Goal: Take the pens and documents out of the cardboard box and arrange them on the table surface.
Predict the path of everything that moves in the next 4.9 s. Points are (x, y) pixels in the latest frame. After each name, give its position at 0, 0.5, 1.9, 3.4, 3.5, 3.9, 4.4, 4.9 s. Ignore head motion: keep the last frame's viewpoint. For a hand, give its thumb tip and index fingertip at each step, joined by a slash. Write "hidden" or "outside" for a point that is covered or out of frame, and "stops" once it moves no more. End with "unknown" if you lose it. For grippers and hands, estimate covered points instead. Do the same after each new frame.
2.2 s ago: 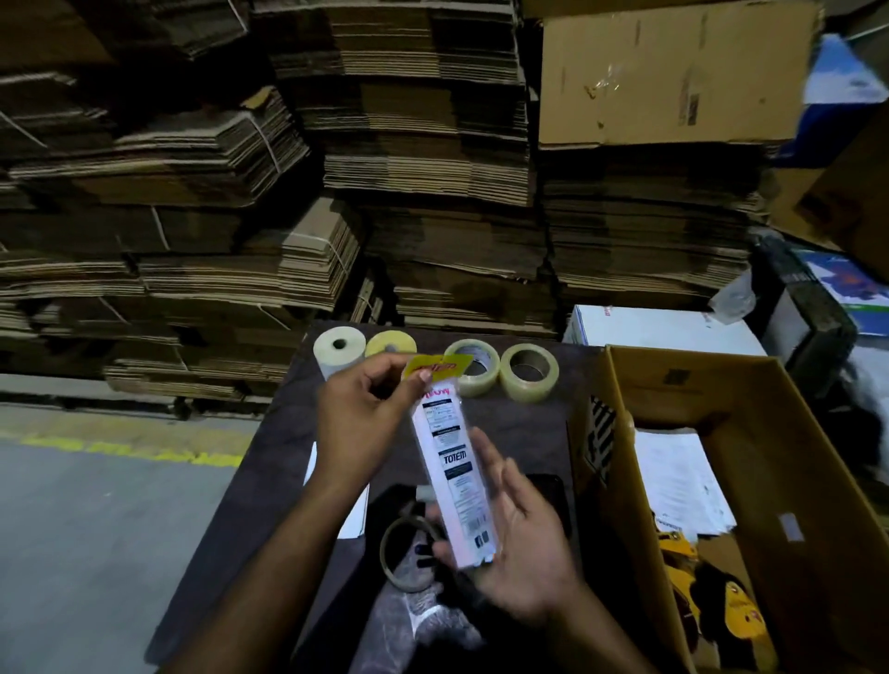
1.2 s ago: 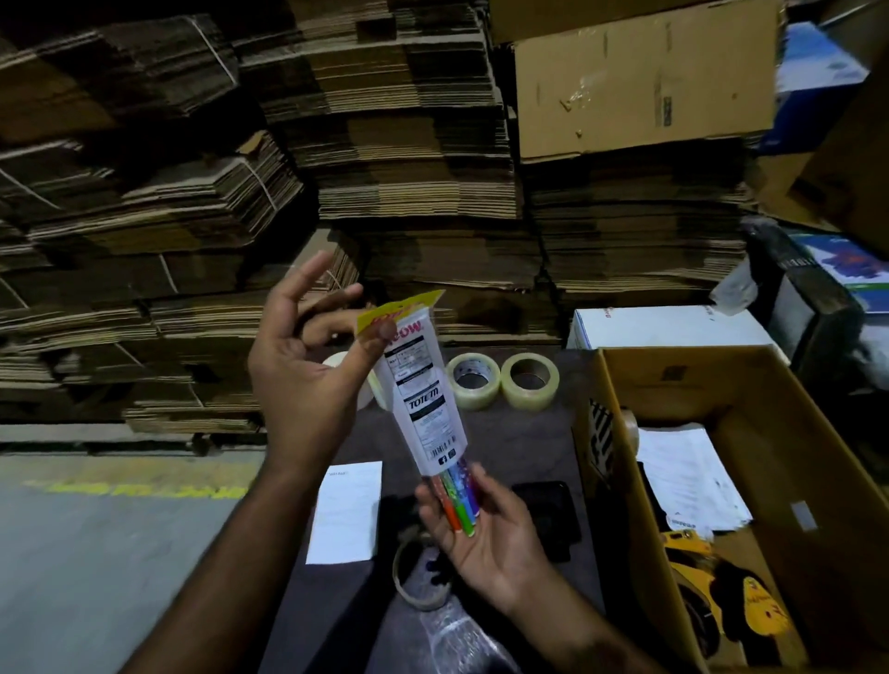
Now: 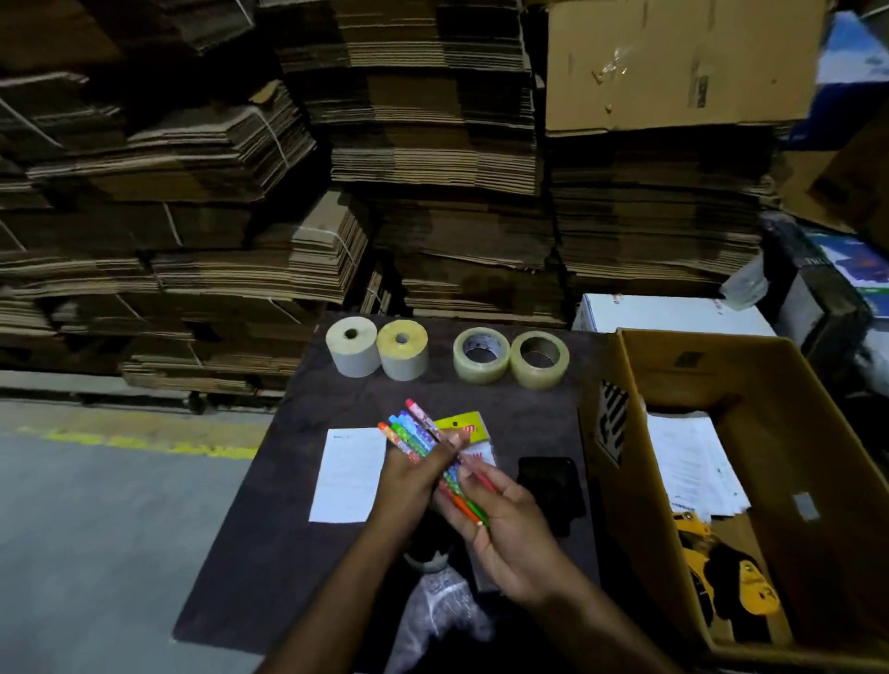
pen packet with yellow header: (472, 453) (473, 507) (440, 527) (567, 367) (566, 370) (566, 374) (564, 370) (519, 403)
bunch of colored pens: (438, 461) (475, 448) (551, 490) (672, 273) (668, 292) (656, 324) stops
black pen holder: (550, 489) (550, 489) (546, 497) (652, 312) (650, 328) (644, 351) (648, 351) hidden
left hand: (457, 440)/(464, 441) (433, 427)/(452, 431) (413, 479)/(428, 459) (547, 330)/(556, 316) (548, 337)/(559, 321) (549, 344)/(560, 332) (548, 344)/(558, 327) (492, 363)/(504, 337)
right hand: (458, 472)/(445, 457) (494, 467)/(486, 449) (570, 540)/(607, 478) (669, 309)/(681, 276) (675, 328)/(675, 295) (672, 364)/(658, 327) (694, 353)/(672, 307) (570, 373)/(563, 347)

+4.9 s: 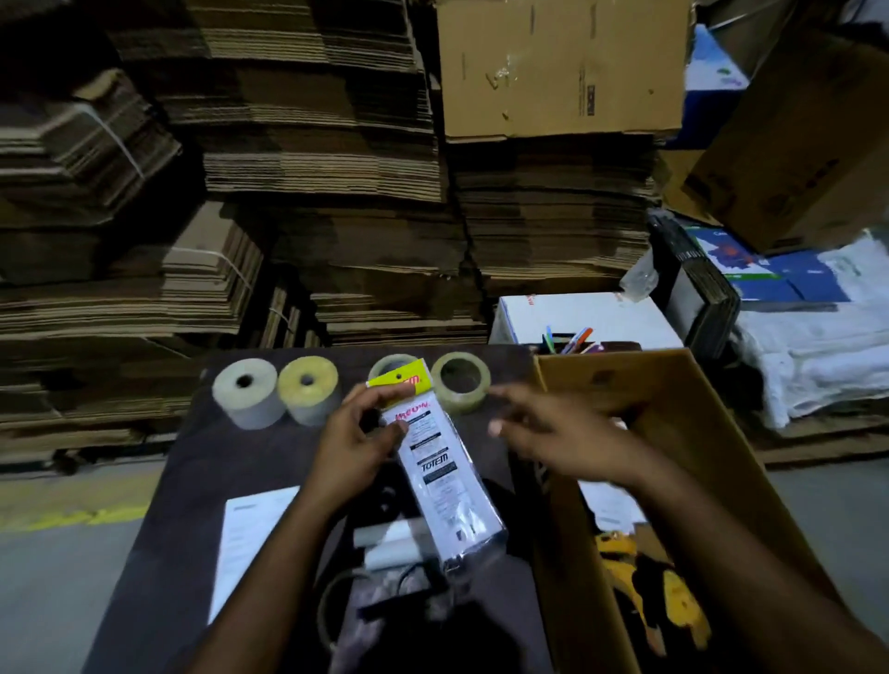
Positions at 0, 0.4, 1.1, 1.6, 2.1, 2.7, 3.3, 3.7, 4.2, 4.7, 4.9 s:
pen packet with yellow header: (439, 466) (424, 544) (469, 547) (457, 573) (428, 632) (396, 623) (435, 582) (423, 589) (425, 575) stops
black markers: (396, 603) hidden hidden hidden hidden hidden (388, 627) (394, 629) (390, 611) stops
left hand: (405, 423)/(416, 391) (399, 542)/(378, 472) (438, 576)/(443, 530) (451, 629)/(434, 558) (387, 601)/(409, 575) outside/(375, 591) (381, 660)/(380, 638) (359, 670)/(354, 624) (361, 668)/(359, 612) stops
right hand: (490, 429)/(481, 393) (434, 585)/(436, 571) (468, 623)/(474, 590) (479, 591)/(472, 560) (453, 603)/(433, 618) outside/(395, 603) (454, 596)/(447, 574) (445, 601)/(434, 579) (449, 590)/(436, 547) (451, 585)/(449, 548) (452, 580)/(450, 549)

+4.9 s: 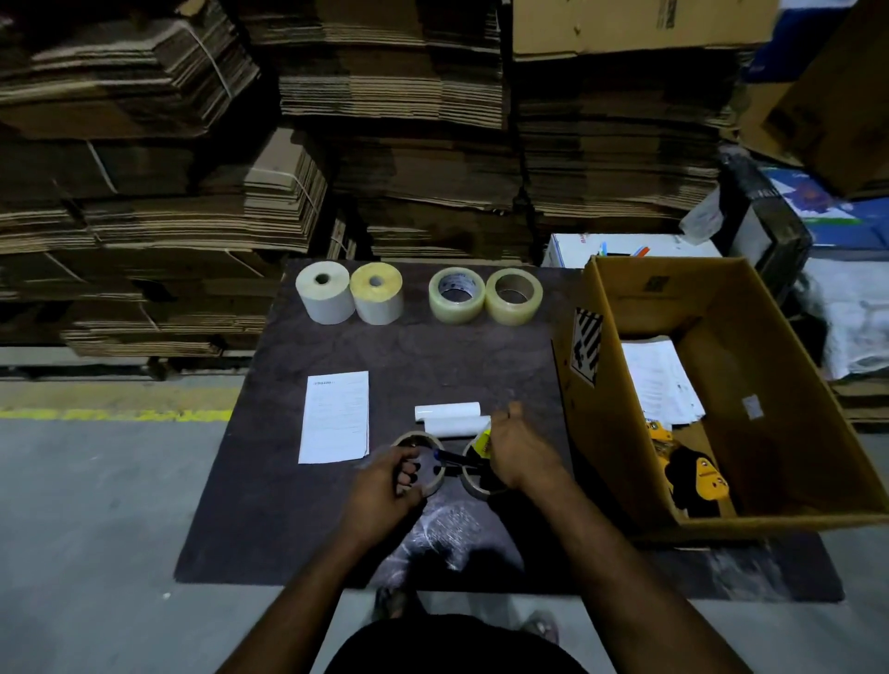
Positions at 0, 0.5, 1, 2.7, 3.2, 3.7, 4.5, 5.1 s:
open cardboard box: (702, 397) (702, 397) (702, 397) hidden (657, 406) (671, 401) stops
stack of printed documents: (660, 382) (660, 382) (660, 382) (630, 381) (632, 375) (707, 342) (668, 365) (640, 363)
right hand: (502, 443)/(500, 422) (487, 465)/(485, 420) (482, 458)/(500, 433) (653, 389)/(665, 383) (649, 379)/(655, 372) (724, 346)/(715, 323) (740, 336)/(726, 316) (725, 331)/(713, 322)

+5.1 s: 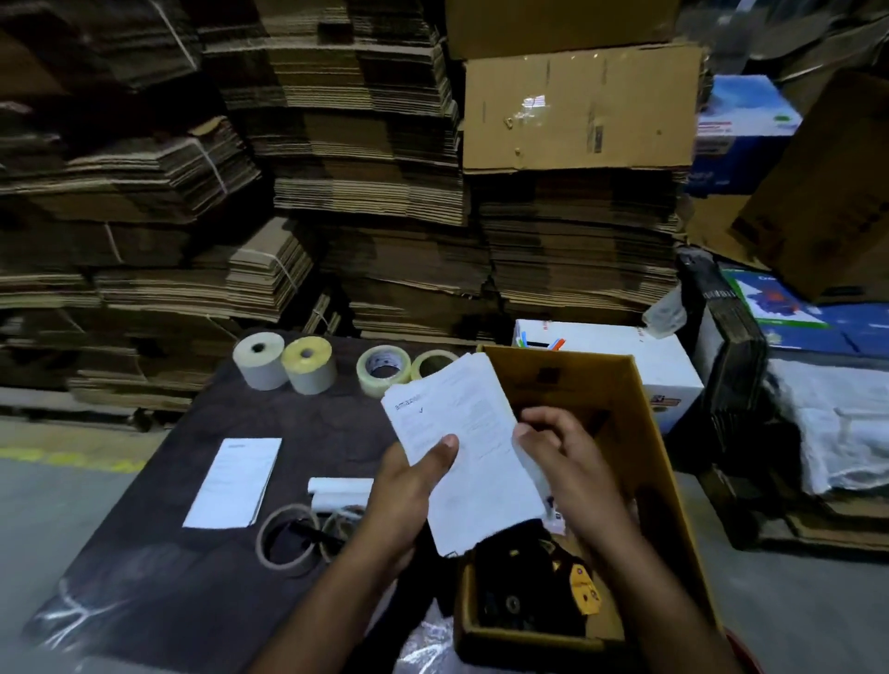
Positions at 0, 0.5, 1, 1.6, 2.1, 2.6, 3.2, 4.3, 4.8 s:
stack of printed documents: (465, 452) (430, 474) (285, 475) (204, 496) (229, 472) (233, 481) stops
left hand: (458, 435)/(460, 420) (391, 462)/(385, 432) (236, 462)/(220, 423) (158, 485)/(161, 457) (189, 459)/(198, 434) (187, 486)/(196, 454) (183, 504)/(212, 464) (225, 487)/(233, 443) (392, 507)/(400, 456)
right hand: (520, 426)/(518, 417) (443, 453)/(447, 416) (283, 441)/(287, 370) (202, 495)/(210, 492) (233, 472)/(247, 469) (244, 476)/(256, 468) (241, 500)/(260, 491) (265, 490)/(285, 451) (494, 560)/(485, 537)

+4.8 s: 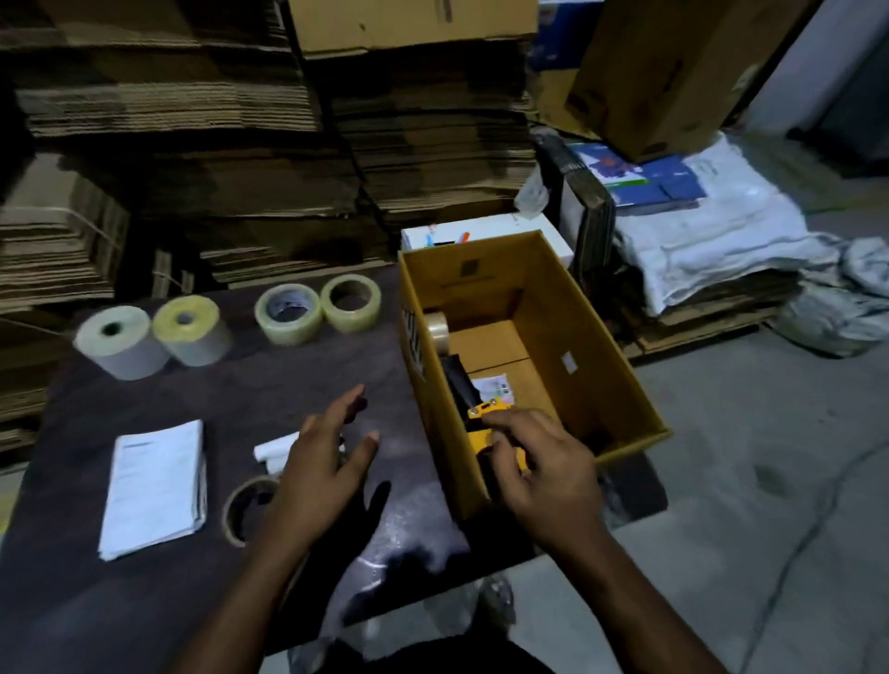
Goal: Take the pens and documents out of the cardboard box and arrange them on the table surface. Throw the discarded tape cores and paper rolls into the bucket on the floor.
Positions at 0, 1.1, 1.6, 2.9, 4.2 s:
open cardboard box: (511, 368) (517, 401) (549, 391) stops
empty tape core with printed lining: (327, 484) (327, 484) (327, 484) (323, 489) (313, 470)
black markers: (296, 497) (296, 497) (296, 497) (165, 465) (210, 560)
left hand: (379, 433)/(367, 383) (480, 443)/(458, 365) (443, 458)/(440, 434) (173, 465)/(183, 461) (252, 558)/(242, 556)
right hand: (500, 435)/(485, 420) (616, 391)/(626, 318) (521, 402)/(511, 370) (303, 527)/(312, 468) (311, 512)/(297, 472)

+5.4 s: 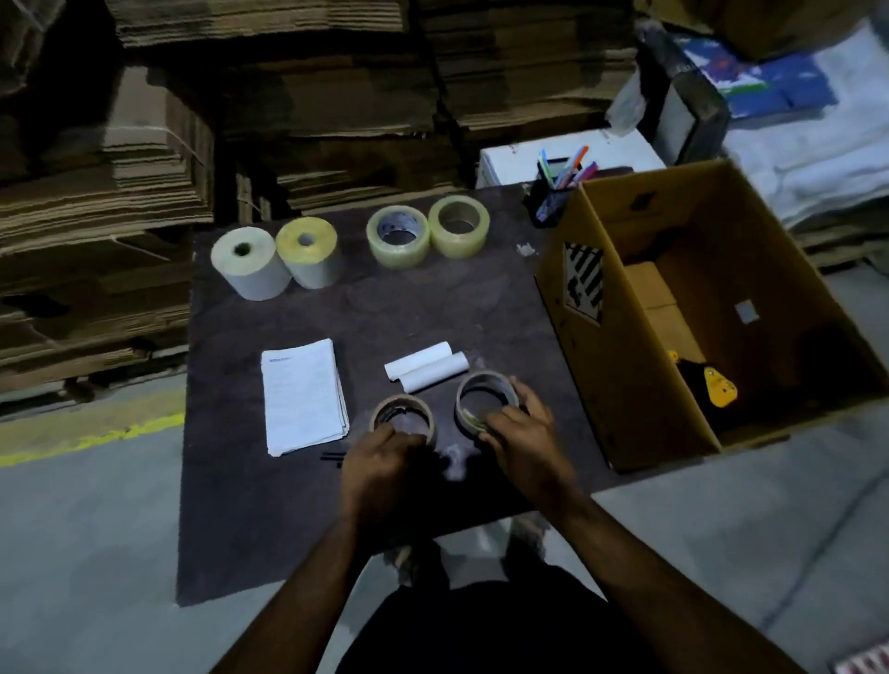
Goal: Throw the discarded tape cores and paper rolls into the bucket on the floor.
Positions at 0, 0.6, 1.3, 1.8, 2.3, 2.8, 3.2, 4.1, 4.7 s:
pen packet with yellow header: (475, 421) (694, 609) hidden hidden (715, 409) hidden hidden hidden hidden
brown empty tape core: (403, 424) (595, 521) (763, 479) (689, 415) (663, 405) (658, 408) (658, 408) hidden hidden
empty tape core with printed lining: (486, 403) (688, 573) (857, 524) (747, 455) (691, 420) (681, 429) (681, 429) hidden hidden
black markers: (364, 457) (630, 602) (854, 515) (743, 420) hidden hidden hidden hidden hidden
small white paper roll: (418, 360) (418, 360) (418, 360) (418, 360) (418, 360) (418, 360) (418, 360) (418, 360) (445, 372)
small white paper roll: (433, 372) (433, 372) (433, 372) (433, 372) (433, 372) (433, 372) (433, 372) (433, 376) (504, 452)
left hand: (420, 464)/(409, 469) (625, 610)/(640, 590) (851, 536)/(837, 521) (746, 425)/(735, 413) (704, 421)/(691, 399) (845, 446)/(824, 412) (871, 571)/(839, 517) (434, 453)/(418, 432) (429, 403)/(433, 377)
right hand: (489, 438)/(490, 433) (722, 645)/(725, 654) outside unknown

